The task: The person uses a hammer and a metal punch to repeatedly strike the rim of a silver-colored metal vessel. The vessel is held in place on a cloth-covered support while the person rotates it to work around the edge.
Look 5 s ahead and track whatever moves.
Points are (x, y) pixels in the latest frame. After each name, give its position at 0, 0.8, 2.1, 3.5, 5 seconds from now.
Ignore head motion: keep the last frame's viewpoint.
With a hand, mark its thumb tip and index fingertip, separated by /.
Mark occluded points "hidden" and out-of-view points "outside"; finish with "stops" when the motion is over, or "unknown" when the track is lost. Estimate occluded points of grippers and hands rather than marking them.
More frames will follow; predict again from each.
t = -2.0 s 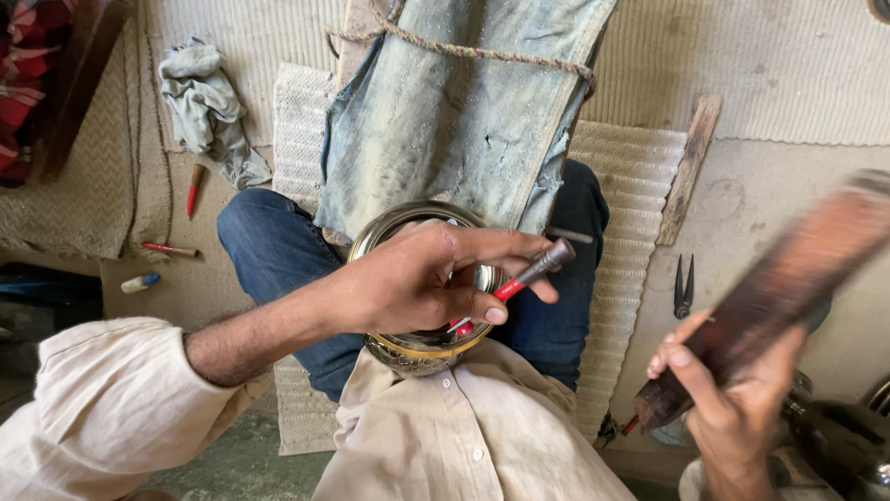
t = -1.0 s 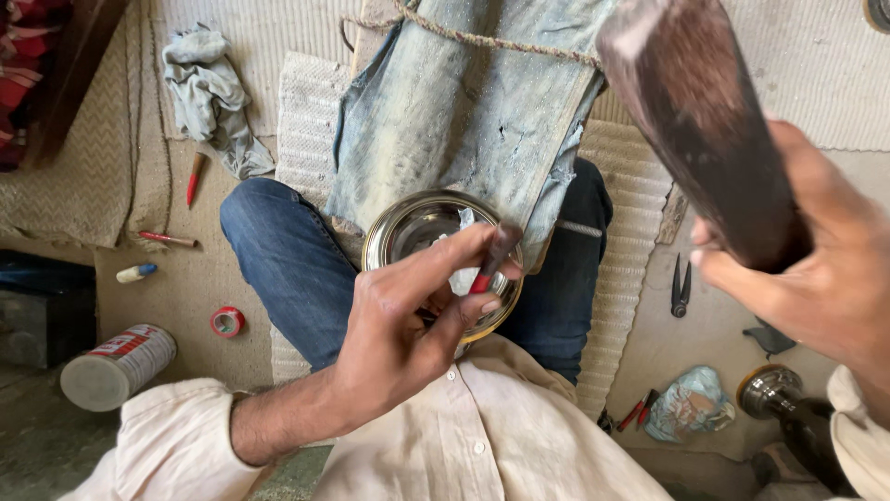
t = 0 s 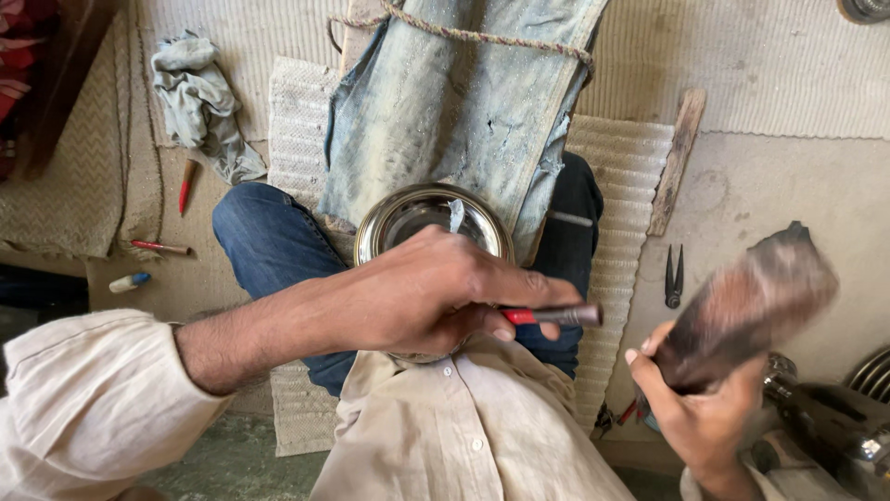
red-banded metal punch: (528, 316) (524, 361) (513, 268) (516, 316) (514, 317)
dark wooden mallet bar: (737, 317) (636, 390) (646, 243) (666, 343) (766, 342)
left hand: (500, 327)/(581, 296) (503, 375)/(594, 376) (505, 296)/(551, 227) (490, 320)/(564, 295) (499, 341)/(580, 307)
right hand: (641, 353)/(707, 319) (621, 372)/(668, 365) (642, 312)/(658, 242) (643, 364)/(694, 327) (649, 353)/(719, 331)

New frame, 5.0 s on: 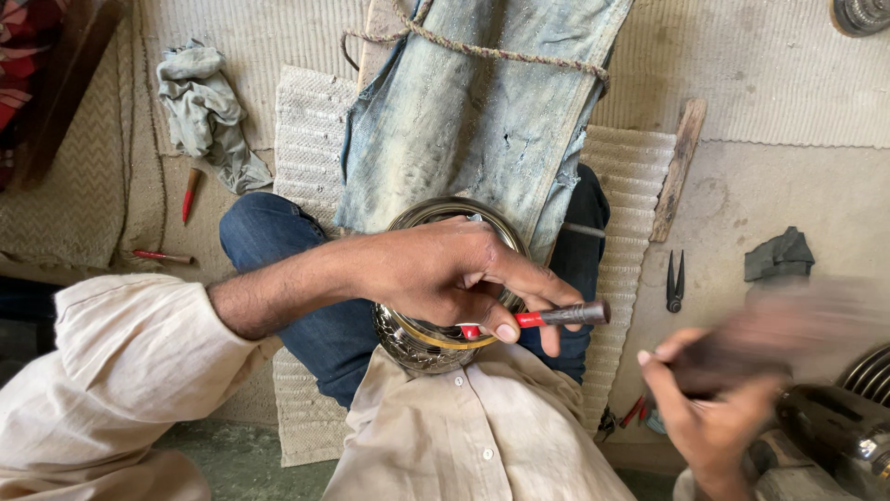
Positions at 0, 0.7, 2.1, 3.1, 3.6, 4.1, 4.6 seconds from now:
red-banded metal punch: (531, 320) (513, 285) (522, 349) (527, 329) (524, 339) (518, 310) (488, 276)
dark wooden mallet bar: (765, 341) (658, 252) (793, 436) (687, 374) (793, 396) (646, 301) (707, 215)
left hand: (516, 344)/(596, 310) (505, 305)/(550, 245) (489, 349)/(581, 348) (508, 351)/(580, 319) (503, 365)/(581, 348) (502, 331)/(568, 293) (481, 302)/(518, 240)
right hand: (652, 354)/(720, 331) (647, 319)/(674, 235) (679, 369)/(732, 382) (633, 361)/(684, 344) (665, 358)/(766, 346) (636, 343)/(689, 284) (644, 300)/(678, 219)

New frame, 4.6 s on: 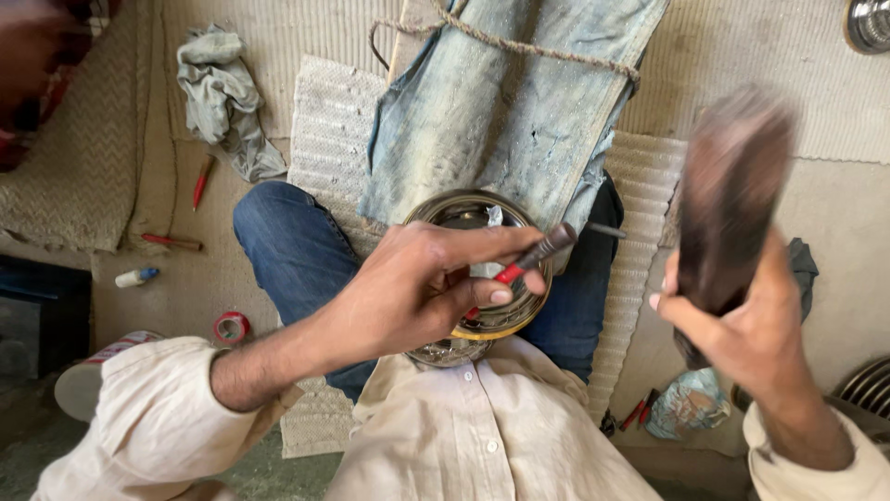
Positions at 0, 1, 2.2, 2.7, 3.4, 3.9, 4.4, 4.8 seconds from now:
red-banded metal punch: (513, 271) (455, 266) (410, 134) (408, 216) (472, 246) (528, 249) (536, 257) (553, 269)
dark wooden mallet bar: (726, 223) (593, 183) (557, 300) (582, 229) (673, 301) (675, 274) (835, 282) (684, 248)
silver vessel with yellow rim band: (469, 277) (469, 277) (452, 292) (455, 285) (456, 276) stops
left hand: (504, 297)/(546, 237) (461, 280)/(446, 223) (417, 148)/(428, 116) (406, 228)/(416, 199) (494, 263)/(468, 207) (536, 279)/(541, 195) (540, 283)/(554, 198) (551, 294)/(588, 217)
right hand: (657, 304)/(697, 225) (685, 219)/(630, 122) (503, 389)/(512, 306) (543, 327)/(527, 246) (582, 300)/(613, 283) (607, 311)/(639, 272) (731, 303)/(853, 239) (697, 312)/(749, 220)

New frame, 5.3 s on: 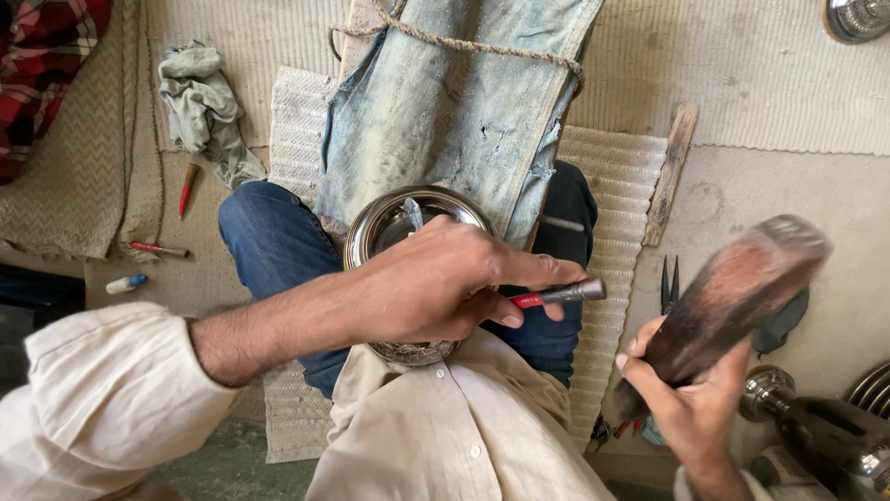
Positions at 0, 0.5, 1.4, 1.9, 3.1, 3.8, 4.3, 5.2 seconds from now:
red-banded metal punch: (533, 299) (534, 331) (512, 274) (493, 253) (521, 307) (518, 355) (518, 288) (494, 269)
dark wooden mallet bar: (716, 313) (645, 354) (764, 290) (672, 191) (725, 309) (745, 429) (679, 354) (659, 223)
left hand: (511, 320)/(584, 270) (510, 348)/(596, 320) (501, 299)/(560, 228) (494, 282)/(519, 198) (496, 321)/(566, 281) (496, 367)/(581, 362) (506, 323)/(574, 276) (489, 298)/(526, 230)
right hand: (626, 355)/(663, 319) (601, 373)/(628, 358) (653, 326)/(737, 266) (645, 283)/(652, 182) (632, 354)/(697, 303) (619, 380)/(681, 372) (616, 358)/(678, 334) (642, 309)/(659, 220)

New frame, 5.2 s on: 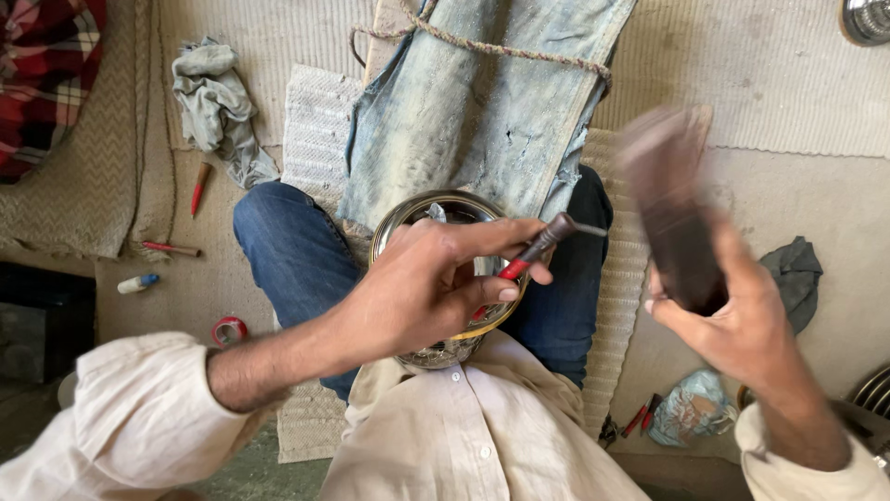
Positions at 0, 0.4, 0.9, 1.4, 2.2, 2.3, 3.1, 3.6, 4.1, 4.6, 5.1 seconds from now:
red-banded metal punch: (516, 269) (488, 267) (513, 291) (529, 349) (527, 312) (525, 314) (507, 274) (474, 271) (508, 305) (510, 368) (515, 315)
dark wooden mallet bar: (674, 223) (712, 156) (739, 259) (671, 386) (665, 355) (686, 337) (680, 242) (620, 225) (701, 302) (643, 409) (675, 348)
left hand: (511, 298)/(549, 229) (486, 293)/(508, 221) (505, 310)/(546, 255) (500, 355)/(583, 344) (513, 339)/(579, 299) (512, 342)/(579, 303) (502, 299)/(545, 239) (472, 294)/(495, 219) (486, 314)/(547, 276) (488, 373)/(568, 374) (499, 344)/(568, 308)
right hand: (655, 308)/(675, 220) (670, 265)/(698, 133) (671, 327)/(715, 247) (618, 378)/(646, 369) (627, 361)/(688, 343) (634, 355)/(710, 330) (647, 323)/(668, 223) (667, 283)/(670, 164) (657, 348)/(708, 277) (624, 375)/(660, 385) (633, 359)/(700, 334)

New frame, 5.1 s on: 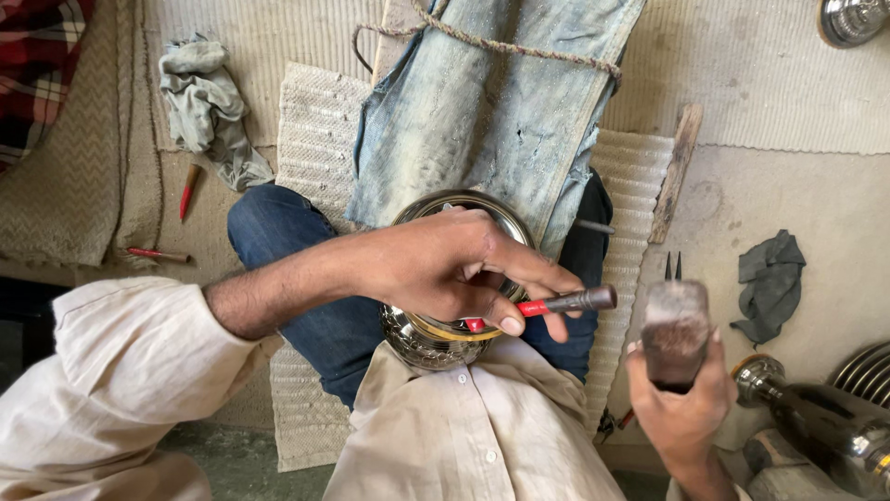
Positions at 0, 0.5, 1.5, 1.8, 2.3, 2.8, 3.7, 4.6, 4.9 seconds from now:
red-banded metal punch: (535, 308) (532, 309) (458, 260) (437, 268) (336, 184) (396, 148) (488, 266) (534, 230) (558, 245)
dark wooden mallet bar: (676, 338) (751, 305) (627, 113) (579, 129) (627, 208) (507, 327) (661, 306) (845, 239) (716, 195)
left hand: (520, 336)/(587, 299) (518, 334)/(581, 303) (464, 280)/(460, 211) (454, 286)/(438, 233) (380, 198)/(340, 168) (413, 167)/(395, 112) (498, 283)/(489, 225) (538, 261)/(546, 176) (551, 267)/(593, 185)
right hand: (634, 350)/(700, 324) (645, 344)/(691, 306) (679, 221)/(627, 106) (676, 184)/(586, 93) (591, 302)/(592, 236) (497, 410)/(484, 343) (566, 311)/(591, 285) (754, 242)/(809, 210) (707, 283)/(729, 187)

